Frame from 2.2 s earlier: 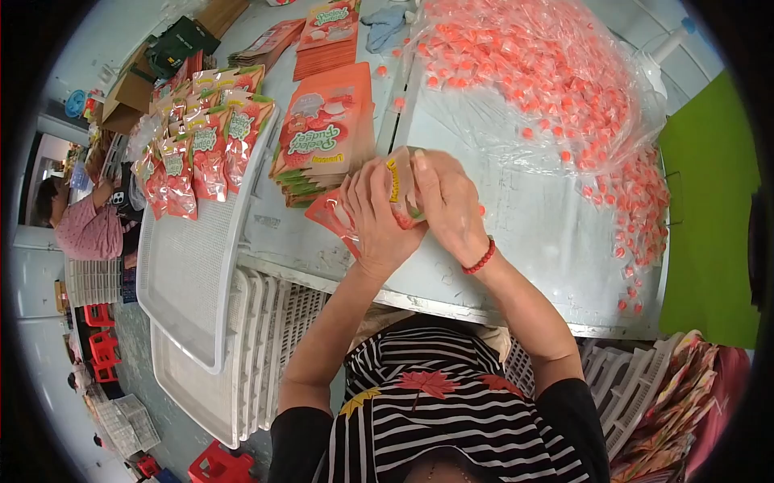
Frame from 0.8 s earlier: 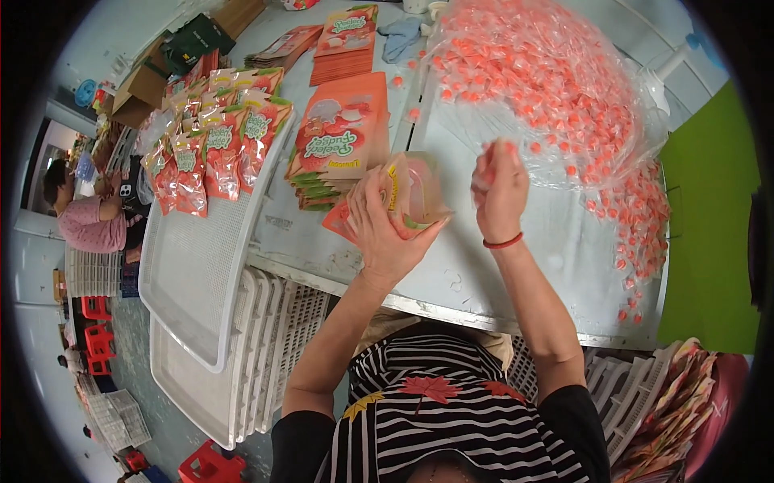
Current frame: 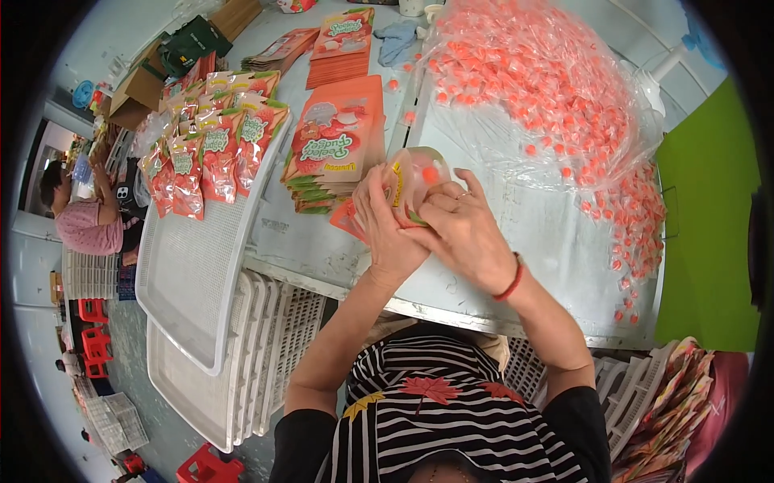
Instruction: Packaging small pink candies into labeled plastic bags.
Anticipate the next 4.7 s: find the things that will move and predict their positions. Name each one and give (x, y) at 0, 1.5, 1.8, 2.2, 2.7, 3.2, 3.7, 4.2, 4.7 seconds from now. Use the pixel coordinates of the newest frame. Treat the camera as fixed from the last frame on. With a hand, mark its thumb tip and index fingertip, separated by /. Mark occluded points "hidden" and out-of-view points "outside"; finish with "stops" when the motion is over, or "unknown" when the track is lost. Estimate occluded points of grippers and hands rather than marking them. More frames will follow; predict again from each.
Peeled Fudge pouch: (393, 196) (428, 263) (431, 270) (430, 260) (361, 246) (244, 181) (159, 207) (161, 182) (166, 194)
left hand: (440, 216)/(376, 169) (407, 227)/(419, 219) (417, 231)/(425, 220) (417, 232)/(422, 222) (347, 218)/(349, 210) (320, 233)/(235, 201) (174, 225)/(164, 225) (184, 186)/(170, 179) (375, 252)/(350, 219)
right hand: (417, 215)/(428, 210) (463, 235)/(476, 218) (463, 249)/(464, 219) (441, 248)/(452, 238) (421, 253)/(442, 242) (263, 223)/(264, 210) (324, 261)/(321, 256) (395, 267)/(395, 265) (508, 162)/(515, 142)

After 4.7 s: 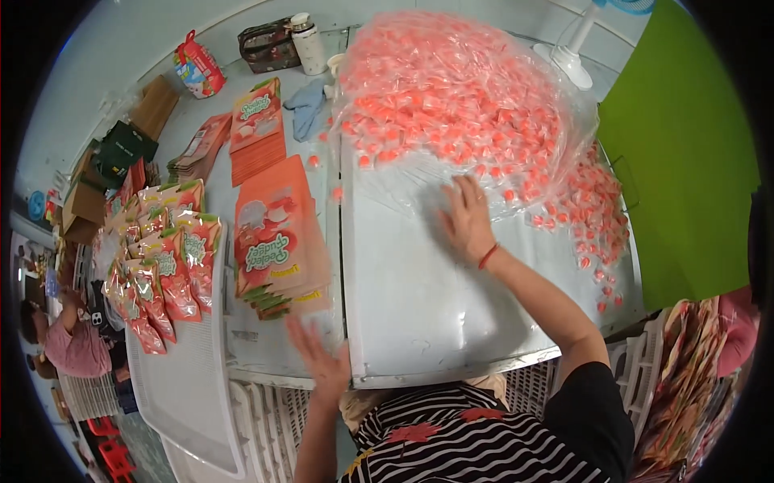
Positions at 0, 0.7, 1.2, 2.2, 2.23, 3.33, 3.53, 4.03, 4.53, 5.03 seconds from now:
Peeled Fudge pouch: (267, 237) (267, 237) (267, 237) (267, 237) (267, 237) (267, 237) (267, 237) (265, 232) (313, 237) (371, 260)
large clear bag of pink candies: (460, 103) (456, 95) (449, 97) (457, 125) (456, 126) (450, 121) stops
left hand: (344, 340)/(310, 319) (369, 325)/(355, 303) (363, 330)/(352, 310) (361, 328)/(350, 306) (361, 327)/(350, 304) (281, 299)/(267, 267) (273, 300)/(262, 271) (263, 277)/(260, 270) (327, 276)/(312, 280) (360, 292)/(356, 283)
right hand: (447, 207)/(447, 186) (490, 147)/(496, 147) (494, 69)/(494, 73) (444, 148)/(438, 119) (448, 150)/(441, 121) (478, 173)/(462, 155) (489, 189)/(470, 170) (435, 272)/(421, 256) (363, 289)/(361, 282) (396, 289)/(402, 299)

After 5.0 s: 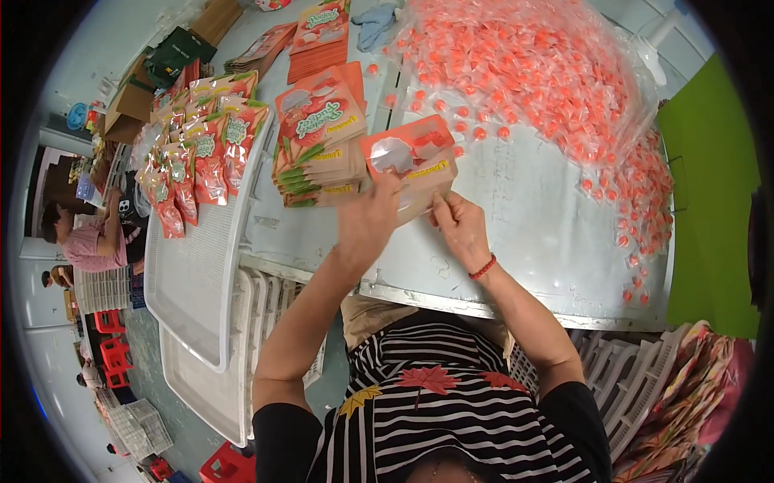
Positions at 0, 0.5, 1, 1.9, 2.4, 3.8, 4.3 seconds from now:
Peeled Fudge pouch: (411, 163) (434, 173) (452, 188) (427, 237) (364, 234) (318, 270) (317, 268)
handful of wrapped pink candies: hidden hidden hidden hidden hidden (447, 189) (412, 189)
left hand: (392, 192)/(390, 180) (452, 216)/(459, 188) (491, 244)/(508, 218) (451, 293)/(462, 212) (397, 251)/(392, 200) (341, 266)/(308, 226) (339, 267)/(303, 230)
right hand: (430, 199)/(433, 213) (458, 220)/(461, 221) (484, 211)/(469, 198) (458, 244)/(433, 221) (450, 181)/(446, 169) (484, 167)/(468, 155) (398, 203)/(401, 171)

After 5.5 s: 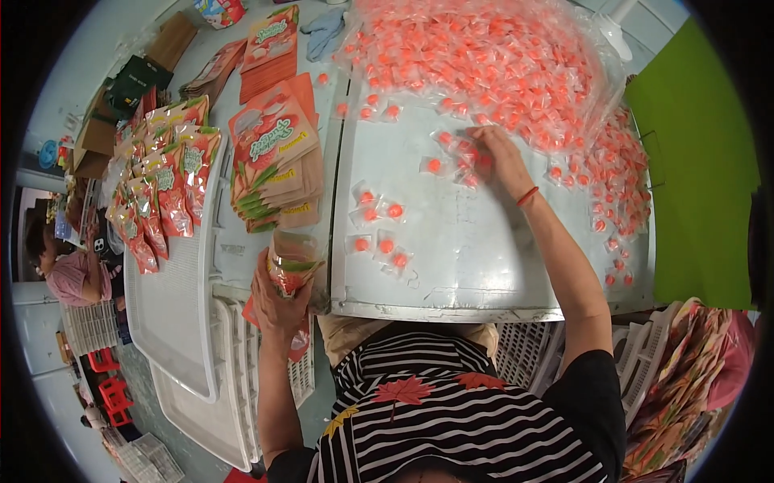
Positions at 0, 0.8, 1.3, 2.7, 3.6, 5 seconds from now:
Peeled Fudge pouch: (285, 284) (287, 285) (290, 282) (290, 287) (288, 281) (314, 250)
left hand: (305, 280)/(267, 248) (308, 281)/(265, 248) (309, 279)/(268, 249) (307, 282)/(265, 252) (309, 279)/(265, 247) (348, 253)/(291, 215)
right hand: (484, 135)/(473, 135) (482, 164)/(483, 146) (382, 215)/(378, 191) (481, 102)/(476, 98) (396, 179)/(393, 158) (327, 220)/(321, 208)

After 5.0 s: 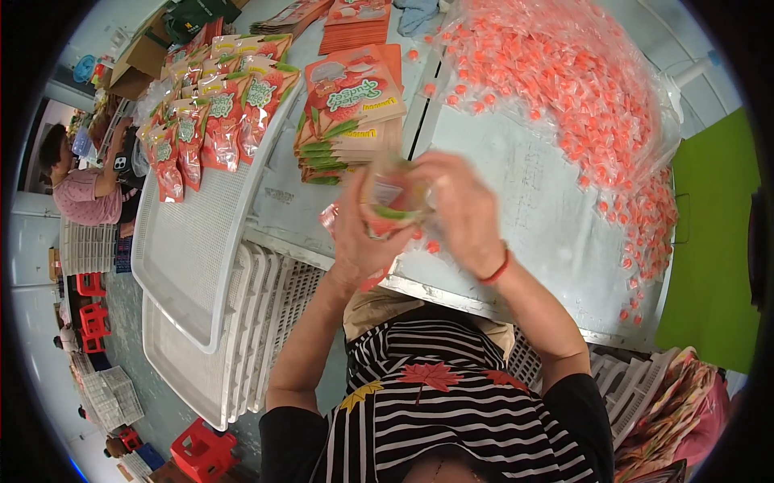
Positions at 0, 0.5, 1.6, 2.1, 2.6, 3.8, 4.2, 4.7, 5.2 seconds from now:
Peeled Fudge pouch: (381, 215) (331, 219) (387, 209) (396, 200) (388, 195) (313, 219) (359, 209) (421, 189) (432, 182)
handful of wrapped pink candies: (423, 239) (431, 219) (486, 164) (455, 178) (397, 181) hidden hidden hidden hidden
handful of wrapped pink candies: hidden hidden (445, 170) (445, 170) (445, 170) (426, 229) (461, 229) (518, 170) (467, 169)
left hand: (411, 227)/(370, 173) (364, 243)/(297, 203) (415, 229)/(394, 173) (431, 220)/(409, 164) (413, 208)/(365, 159) (346, 230)/(277, 201) (391, 227)/(325, 180) (449, 212)/(427, 156) (453, 203)/(423, 146)
right hand: (427, 186)/(418, 174) (390, 226)/(406, 173) (483, 154)/(480, 149) (458, 146)/(455, 137) (476, 164)/(477, 139) (387, 246)/(397, 211) (432, 231)/(441, 203) (516, 150)/(506, 150) (481, 169)/(477, 152)

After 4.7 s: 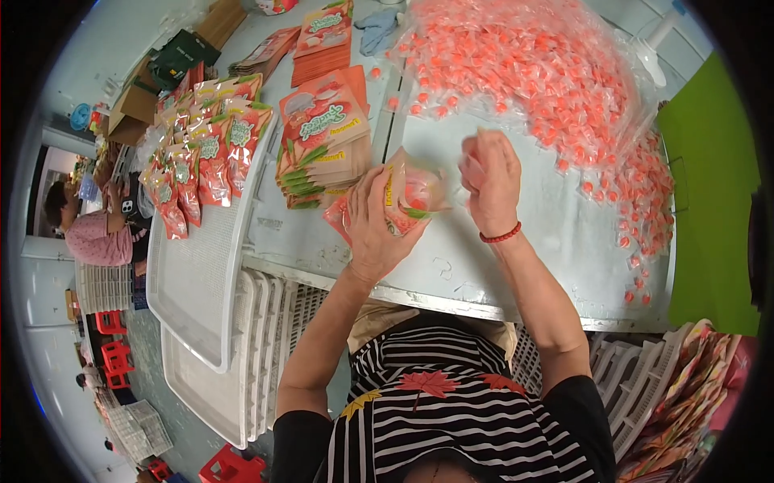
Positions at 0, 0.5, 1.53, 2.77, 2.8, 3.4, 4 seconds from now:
Peeled Fudge pouch: (387, 202) (397, 193) (390, 210) (386, 233) (386, 234) (397, 247) (366, 247)
handful of wrapped pink candies: (473, 167) (416, 175) hidden hidden hidden hidden hidden
left hand: (420, 219)/(384, 170) (424, 210)/(381, 161) (433, 233)/(360, 161) (361, 206)/(374, 198) (361, 208)/(373, 199) (376, 218)/(382, 206) (348, 226)/(357, 216)
right hand: (470, 147)/(462, 149) (430, 172)/(428, 157) (417, 226)/(411, 214) (413, 231)/(420, 213) (416, 229)/(425, 212) (429, 233)/(434, 212) (408, 250)/(420, 228)

